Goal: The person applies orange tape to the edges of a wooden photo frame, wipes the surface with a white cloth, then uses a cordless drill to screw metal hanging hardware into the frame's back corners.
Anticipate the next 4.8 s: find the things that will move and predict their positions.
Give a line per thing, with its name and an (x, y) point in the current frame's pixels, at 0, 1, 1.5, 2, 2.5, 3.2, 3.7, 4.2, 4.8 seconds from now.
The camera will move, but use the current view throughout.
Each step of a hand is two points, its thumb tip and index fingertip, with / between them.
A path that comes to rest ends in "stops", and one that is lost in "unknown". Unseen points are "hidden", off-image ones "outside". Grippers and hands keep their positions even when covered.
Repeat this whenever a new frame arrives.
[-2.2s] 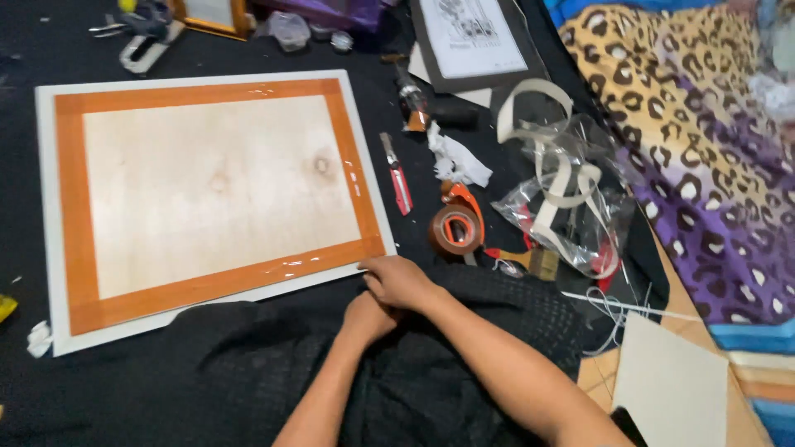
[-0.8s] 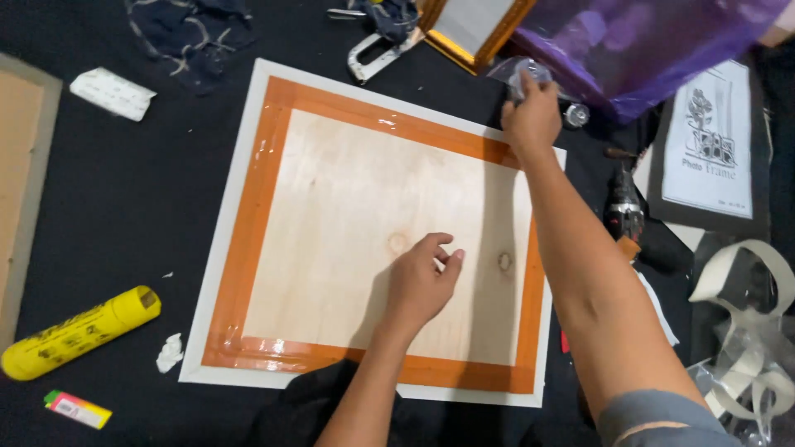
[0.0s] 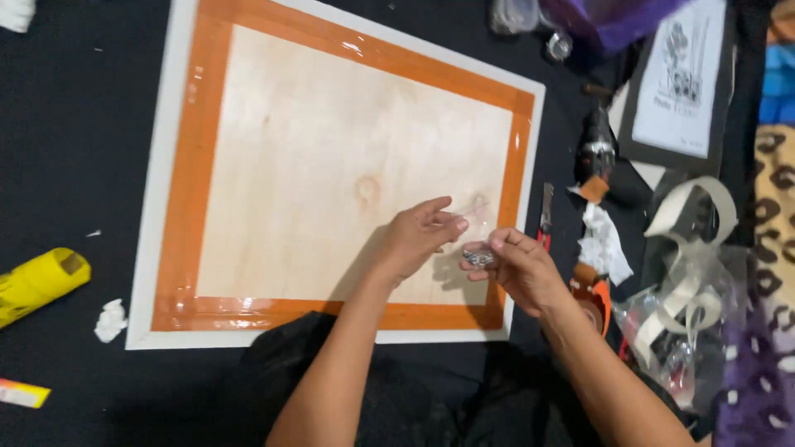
small clear zip bag: (477, 246) (498, 263) (505, 259) (511, 258) (505, 258) (490, 254) (501, 263) (464, 214) (464, 214)
left hand: (461, 230)/(447, 203) (457, 237)/(450, 237) (461, 240)/(455, 240) (467, 248)/(461, 248) (471, 257)/(468, 251) (477, 256)/(480, 239) (473, 264)/(484, 254) (427, 232)/(437, 211) (434, 255)/(432, 243)
right hand: (494, 241)/(492, 245) (481, 272)/(477, 262) (504, 261)/(502, 255) (527, 256)/(523, 251) (498, 266)/(506, 248) (505, 259)/(498, 251) (519, 260)/(515, 250) (510, 255)/(513, 233) (485, 265)/(479, 254)

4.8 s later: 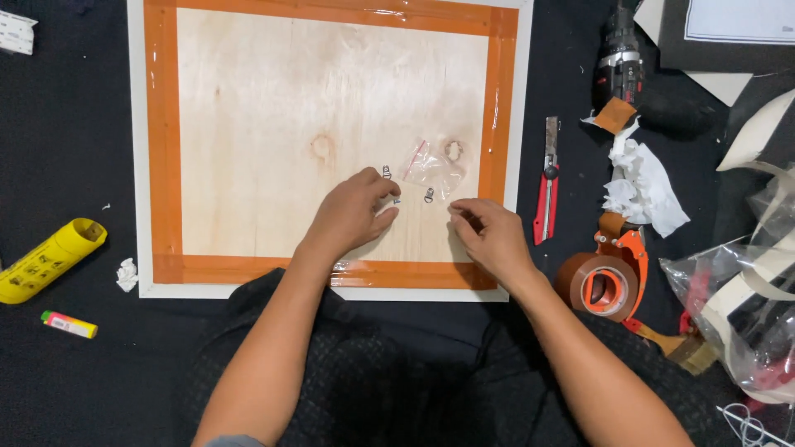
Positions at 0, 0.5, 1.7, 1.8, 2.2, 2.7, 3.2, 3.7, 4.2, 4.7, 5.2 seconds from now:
black cordless drill: (627, 84) (627, 84) (627, 84) (627, 84) (627, 84) (627, 84) (627, 84) (626, 82) (641, 116) (682, 189) (686, 181)
small metal D-ring hanger: (429, 195) (436, 207) (519, 105) stops
scrap of orange tape: (615, 115) (615, 115) (615, 115) (615, 115) (615, 115) (615, 115) (615, 115) (615, 115) (625, 146) (747, 231) outside
small white tissue scrap: hidden hidden hidden hidden hidden hidden hidden hidden hidden (518, 209) (523, 184)
left hand: (391, 208)/(393, 197) (398, 201)/(393, 202) (390, 173)/(396, 167) (391, 172)/(397, 167) (393, 174)/(399, 169) (396, 177)/(400, 170) (398, 180)/(403, 175) (399, 175)/(400, 170) (388, 164)/(395, 169) (415, 196)/(414, 196) (521, 214)/(514, 209)
right hand: (455, 217)/(452, 206) (439, 219)/(438, 214) (523, 103)/(519, 98) (519, 105)/(517, 97) (522, 105)/(521, 92) (520, 106)/(521, 94) (518, 106)/(516, 95) (630, 132)/(656, 65) (625, 161)/(648, 119) (624, 199)/(637, 200) (680, 191)/(648, 174)

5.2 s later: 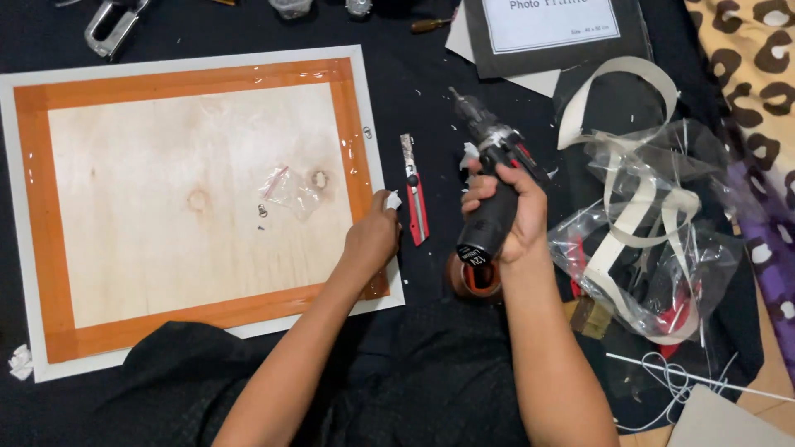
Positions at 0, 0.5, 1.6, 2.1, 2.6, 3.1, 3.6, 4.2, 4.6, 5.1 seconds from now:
black cordless drill: (501, 168) (557, 161) (539, 145) (620, 164) (612, 168) (572, 182) (520, 203) (509, 201) (503, 200) (456, 189)
scrap of orange tape: (565, 192) (610, 189) (663, 214) (517, 235) (527, 241) hidden hidden hidden hidden hidden
small white tissue scrap: (393, 200) hidden hidden hidden (448, 240) stops
left hand: (397, 226)/(393, 224) (428, 167)/(430, 172) (609, 202)/(603, 206) (513, 211)/(507, 215) (470, 195)/(467, 196) (375, 152)/(379, 152) (381, 140)/(389, 138) (383, 145)/(389, 142) (387, 147)/(392, 148) (389, 152)/(393, 153)
right hand: (489, 176)/(467, 169) (518, 179)/(501, 171) (539, 194)/(516, 185) (579, 193)/(568, 203) (568, 193)/(557, 199) (523, 206)/(522, 207) (481, 231)/(483, 232) (477, 228)/(476, 230) (473, 232)/(473, 233) (450, 221)/(451, 226)

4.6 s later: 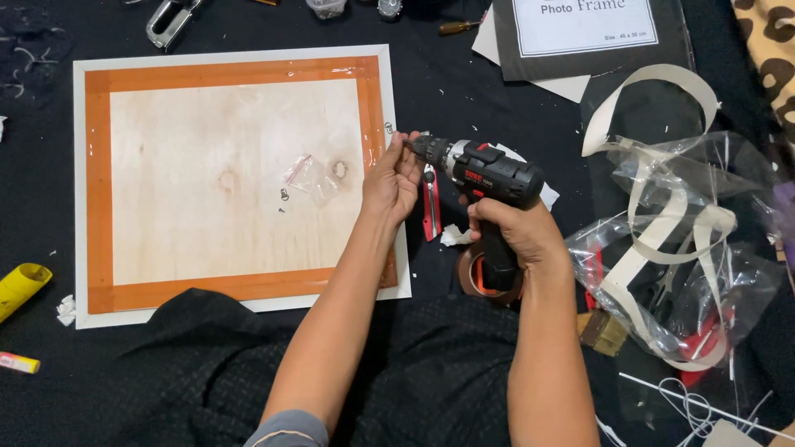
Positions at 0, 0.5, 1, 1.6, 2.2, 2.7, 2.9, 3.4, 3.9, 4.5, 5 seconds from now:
black cordless drill: (493, 179) (461, 175) (442, 151) (434, 137) (439, 138) (431, 133) (427, 128) (424, 120) (424, 121) (413, 101) (417, 97)
left hand: (399, 134)/(405, 136) (405, 142)/(409, 143) (402, 142)/(403, 131) (402, 141)/(405, 131) (410, 142)/(411, 134) (403, 140)/(405, 131) (403, 140)/(404, 130) (406, 143)/(407, 131) (388, 129)/(384, 121) stops
right hand: (466, 213)/(467, 214) (451, 206)/(452, 211) (427, 170)/(430, 173) (419, 157)/(423, 161) (423, 156)/(428, 158) (415, 152)/(419, 158) (416, 150)/(417, 156) (417, 142)/(418, 148) (414, 144)/(418, 149) (407, 129)/(412, 136) (407, 129)/(417, 132)

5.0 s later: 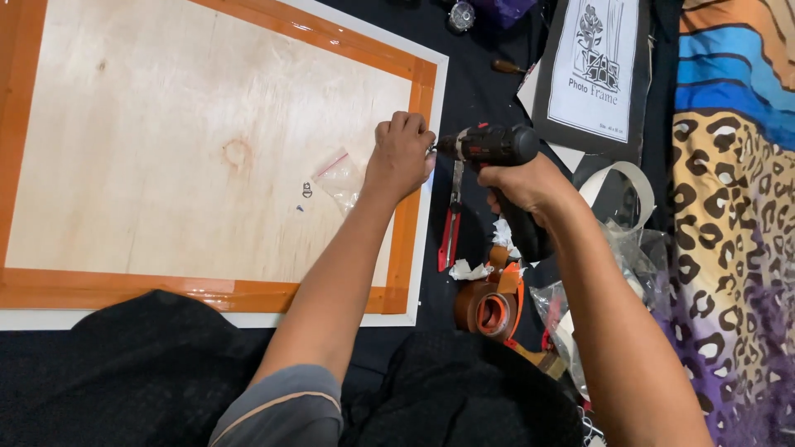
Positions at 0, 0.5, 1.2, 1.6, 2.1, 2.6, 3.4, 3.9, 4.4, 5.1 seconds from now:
black cordless drill: (497, 148) (497, 147) (493, 146) (492, 145) (490, 142) (500, 138) (571, 230) (521, 177) (508, 162) (496, 138)
left hand: (430, 153)/(430, 146) (430, 154)/(428, 148) (430, 155)/(429, 149) (429, 156)/(429, 149) (427, 157)/(427, 148) (430, 152)/(429, 143) (429, 137)/(425, 130) (436, 154)/(428, 144) (440, 158)/(429, 138) (427, 194)/(432, 166)
right hand: (478, 176)/(479, 178) (477, 175)/(481, 178) (472, 173)/(480, 181) (472, 173)/(481, 180) (473, 173)/(483, 179) (483, 170)/(493, 173) (501, 234)/(499, 236) (485, 200)/(483, 202) (487, 189)/(483, 191) (502, 171)/(505, 176)

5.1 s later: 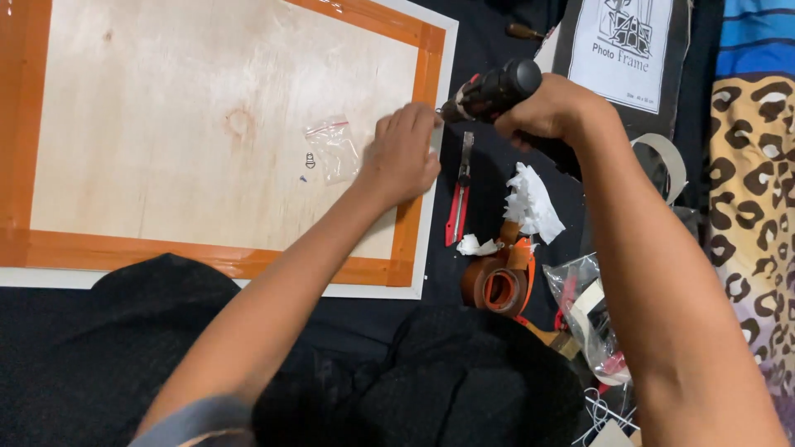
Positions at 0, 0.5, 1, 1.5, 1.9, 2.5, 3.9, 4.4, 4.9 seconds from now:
black cordless drill: (499, 93) (491, 95) (485, 96) (531, 129) (502, 201) (497, 179) (367, 163) hidden hidden
small metal D-ring hanger: (309, 160) (309, 160) (309, 160) (309, 160) (309, 160) (309, 160) (263, 126) outside outside
left hand: (432, 160)/(437, 130) (361, 292)/(358, 255) (359, 281)/(359, 246) (322, 236)/(317, 210) (92, 166)/(46, 150) (306, 184)/(306, 181) (79, 70)/(89, 79) (127, 87)/(152, 89) (138, 87)/(154, 89)
right hand: (510, 132)/(513, 138) (501, 136)/(501, 134) (495, 136)/(507, 132) (508, 170)/(517, 152) (475, 212)/(488, 205) (471, 200)/(519, 179) (263, 119)/(265, 116) outside outside

